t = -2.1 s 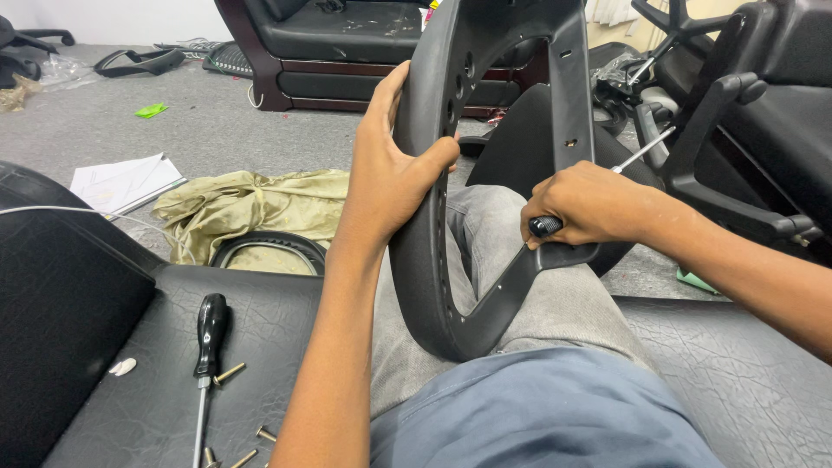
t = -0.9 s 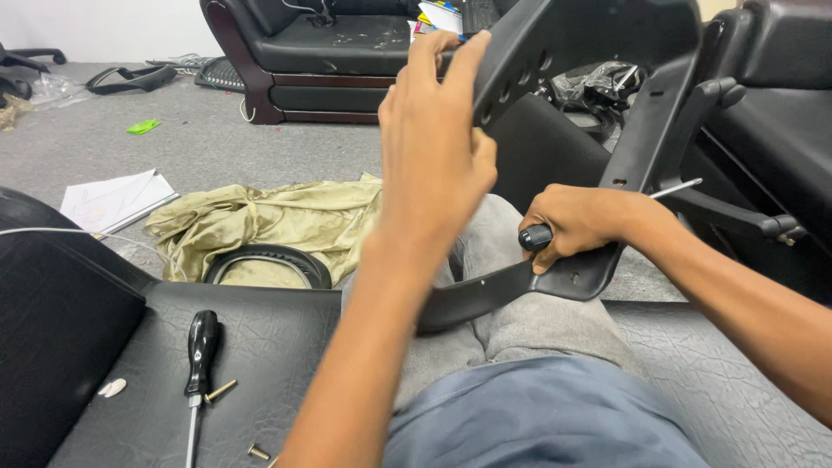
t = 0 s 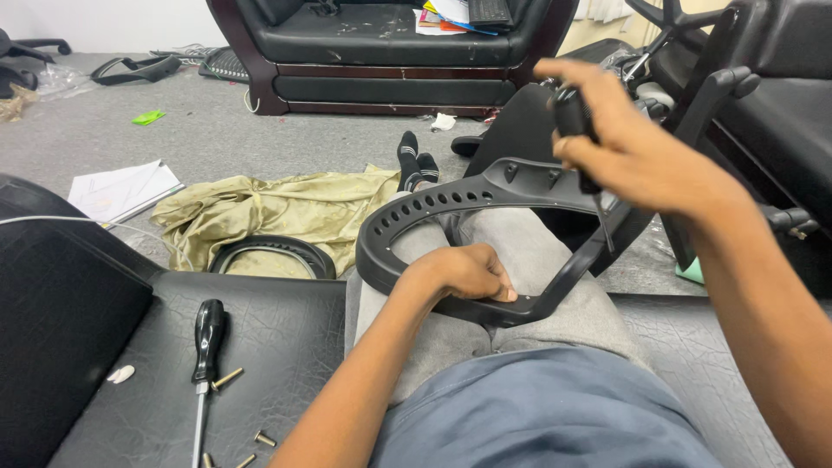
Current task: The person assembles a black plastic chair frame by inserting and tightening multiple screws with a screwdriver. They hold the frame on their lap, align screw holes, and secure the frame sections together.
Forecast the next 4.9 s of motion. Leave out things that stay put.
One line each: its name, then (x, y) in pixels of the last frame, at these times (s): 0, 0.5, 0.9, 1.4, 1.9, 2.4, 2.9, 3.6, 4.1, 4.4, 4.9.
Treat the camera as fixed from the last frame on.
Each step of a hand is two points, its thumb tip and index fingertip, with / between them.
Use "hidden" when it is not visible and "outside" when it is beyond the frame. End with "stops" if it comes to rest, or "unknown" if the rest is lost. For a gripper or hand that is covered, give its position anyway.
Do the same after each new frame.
screwdriver with black ribbed handle: (582, 153) (578, 177) (572, 184) (575, 189) (561, 190) (584, 200) (583, 199) (585, 190) (585, 196) stops
left hand: (509, 300)/(508, 299) (509, 295)/(515, 293) (513, 299)/(521, 288) (511, 297)/(522, 289) (512, 298)/(518, 292) (510, 298)/(526, 290) (507, 297)/(510, 292) (535, 290)/(552, 278) (537, 295)/(551, 278) stops
right hand: (561, 157)/(541, 74) (570, 140)/(590, 71) (567, 155)/(581, 98) (565, 166)/(585, 110) (604, 139)/(561, 111) (585, 142)/(594, 140) (605, 125)/(575, 124) (580, 126)/(583, 125) (587, 111)/(576, 130) (592, 140)/(597, 140) (590, 135)/(594, 149)

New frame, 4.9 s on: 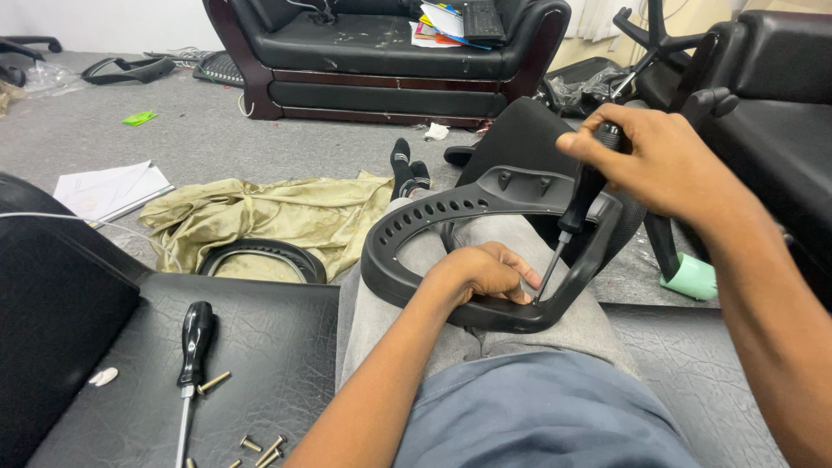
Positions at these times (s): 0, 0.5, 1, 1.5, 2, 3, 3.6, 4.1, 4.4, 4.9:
screwdriver with black ribbed handle: (581, 204) (573, 196) (565, 196) (568, 199) (578, 204) (580, 200) (592, 208) (587, 204) (591, 208) (581, 201)
right hand: (584, 141)/(588, 156) (569, 129)/(566, 112) (570, 129)/(548, 102) (569, 145)/(566, 128) (586, 143)/(599, 147) (576, 120)/(549, 117) (585, 144)/(574, 137) (580, 130)/(568, 122) (587, 146)/(583, 137) (581, 139)/(563, 112)

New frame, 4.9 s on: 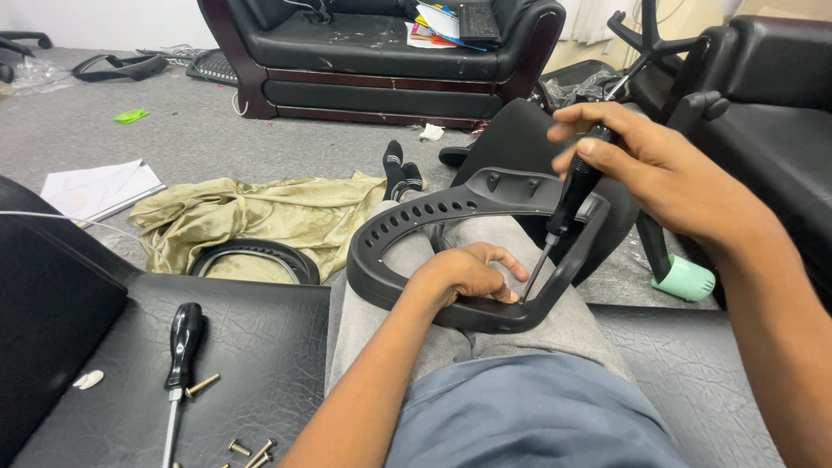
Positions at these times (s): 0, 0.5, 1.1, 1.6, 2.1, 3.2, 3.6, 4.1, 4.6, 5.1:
black plastic chair armrest frame: (478, 205) (480, 207) (477, 206) (477, 208) (478, 207) (461, 221) (491, 211) (531, 219) (578, 197) (575, 193)
screwdriver with black ribbed handle: (569, 205) (568, 206) (564, 208) (658, 145) (807, 339) (520, 292) (600, 258) (628, 241) (659, 244) (657, 247)
left hand: (514, 300)/(525, 280) (513, 303)/(524, 282) (510, 301)/(519, 281) (514, 312)/(517, 284) (520, 359)/(508, 287) (459, 142)/(479, 126) (508, 131)/(522, 133) (567, 135)/(574, 155) (623, 147)/(622, 166) (620, 145)/(619, 170)
right hand: (569, 144)/(553, 116) (559, 142)/(549, 130) (551, 150)/(552, 124) (701, 99)/(704, 77) (752, 151)/(743, 145) (461, 296)/(487, 313) (534, 190)/(522, 185) (566, 168)/(549, 149) (614, 136)/(597, 146) (615, 138)/(595, 148)

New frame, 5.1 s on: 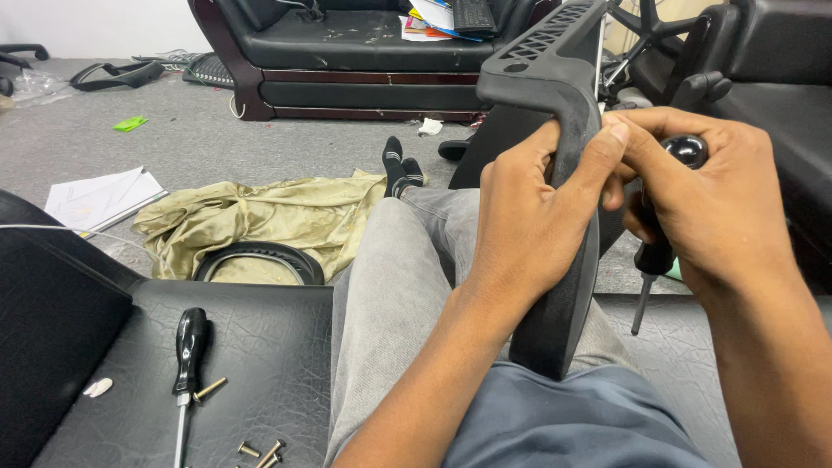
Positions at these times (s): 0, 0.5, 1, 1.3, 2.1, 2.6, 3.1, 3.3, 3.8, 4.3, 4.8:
black plastic chair armrest frame: (575, 182) (593, 177) (592, 170) (584, 170) (622, 193) (679, 205) (683, 213) (686, 219) (576, 233) (552, 272) (557, 281)
screwdriver with black ribbed handle: (660, 234) (692, 228) (710, 131) (679, 136) (693, 74) (764, 52) (805, 49) (817, 48) (738, 220) (723, 340) (793, 231)
left hand: (619, 131)/(619, 156) (652, 135)/(647, 132) (644, 139)/(642, 147) (633, 148)/(633, 148) (591, 126)/(670, 132) (667, 157)/(731, 157) (781, 172)/(814, 194) (792, 169)/(819, 195) (680, 207)/(702, 224) (641, 301)/(652, 320) (638, 314)/(643, 329)
right hand: (613, 123)/(594, 135) (641, 121)/(624, 130) (625, 108)/(603, 42) (606, 119)/(571, 65) (641, 106)/(587, 61) (682, 101)/(654, 59) (757, 179)/(708, 96) (744, 138)/(755, 99) (671, 183)/(660, 180) (635, 271)/(635, 276) (769, 175)/(767, 144)

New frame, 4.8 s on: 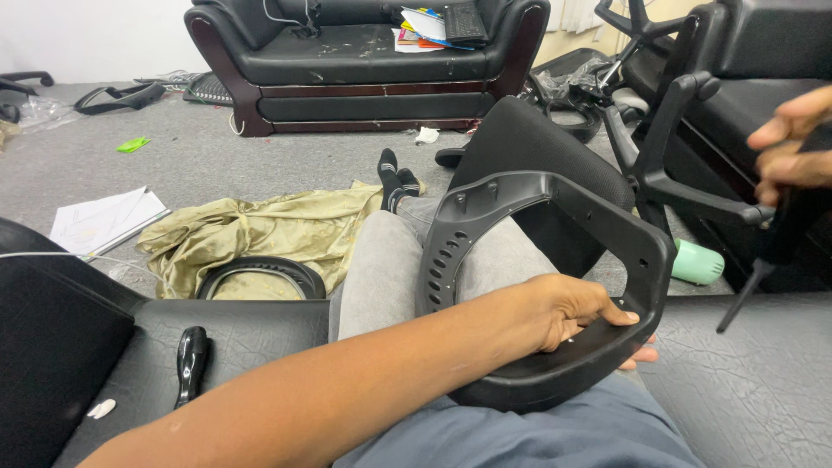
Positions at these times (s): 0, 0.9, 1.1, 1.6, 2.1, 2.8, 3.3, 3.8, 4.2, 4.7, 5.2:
screwdriver with black ribbed handle: (784, 227) (667, 183) (666, 186) (652, 187) (634, 192) (634, 194) (617, 197) (611, 200) (651, 209) (666, 217) (657, 207)
left hand: (634, 316)/(640, 332) (640, 315)/(638, 326) (639, 314)/(638, 326) (638, 318)/(636, 329) (638, 321)/(635, 333) (631, 320)/(631, 330) (630, 324)/(639, 330) (626, 327)/(633, 329) (624, 331)/(632, 331) (625, 337)/(634, 336) (631, 339)/(606, 337)
right hand: (756, 173)/(752, 142) (663, 113)/(669, 99) (660, 115)/(666, 101) (631, 124)/(650, 105) (640, 114)/(624, 106) (619, 111)/(589, 120) (606, 120)/(576, 120) (596, 124)/(562, 134) (618, 156)/(646, 154) (638, 148)/(636, 134) (651, 135)/(622, 135)

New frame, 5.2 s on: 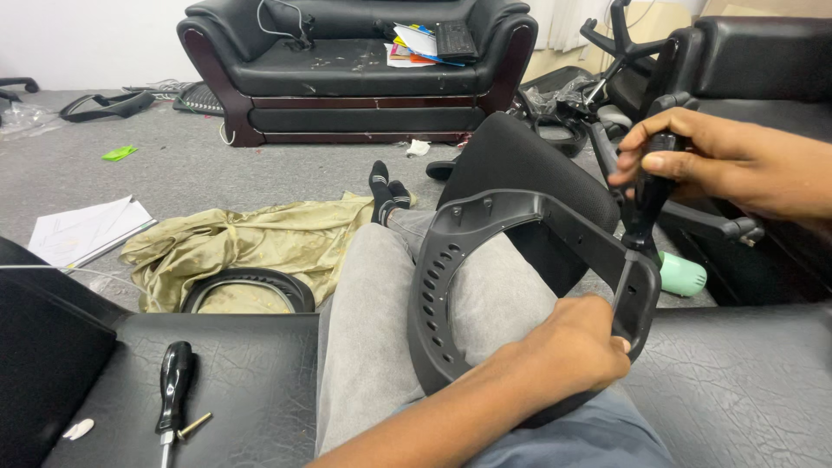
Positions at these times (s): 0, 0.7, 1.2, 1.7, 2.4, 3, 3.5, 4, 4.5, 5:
black plastic chair armrest frame: (536, 303) (536, 308) (548, 310) (534, 312) (468, 231) (410, 141) (382, 212) (371, 219) stops
screwdriver with black ribbed handle: (642, 221) (634, 236) (661, 242) (675, 243) (518, 261) (577, 252) (525, 316) (500, 319) (464, 345) (462, 346)
left hand: (619, 351)/(594, 349) (626, 369)/(594, 338) (459, 292)/(426, 237) (463, 321)/(466, 322) (413, 200)/(415, 213) (336, 115)/(343, 81) (317, 208)/(310, 219) (317, 249)/(320, 275) (310, 251)/(313, 279) (309, 251)/(317, 277)
right hand: (635, 151)/(608, 150) (628, 182)/(654, 189) (660, 179)/(683, 180) (678, 190)/(697, 182) (539, 256)/(548, 256) (651, 264)/(624, 247) (577, 329)/(566, 298) (543, 337)/(541, 306) (496, 387)/(473, 329) (486, 381)/(468, 331)

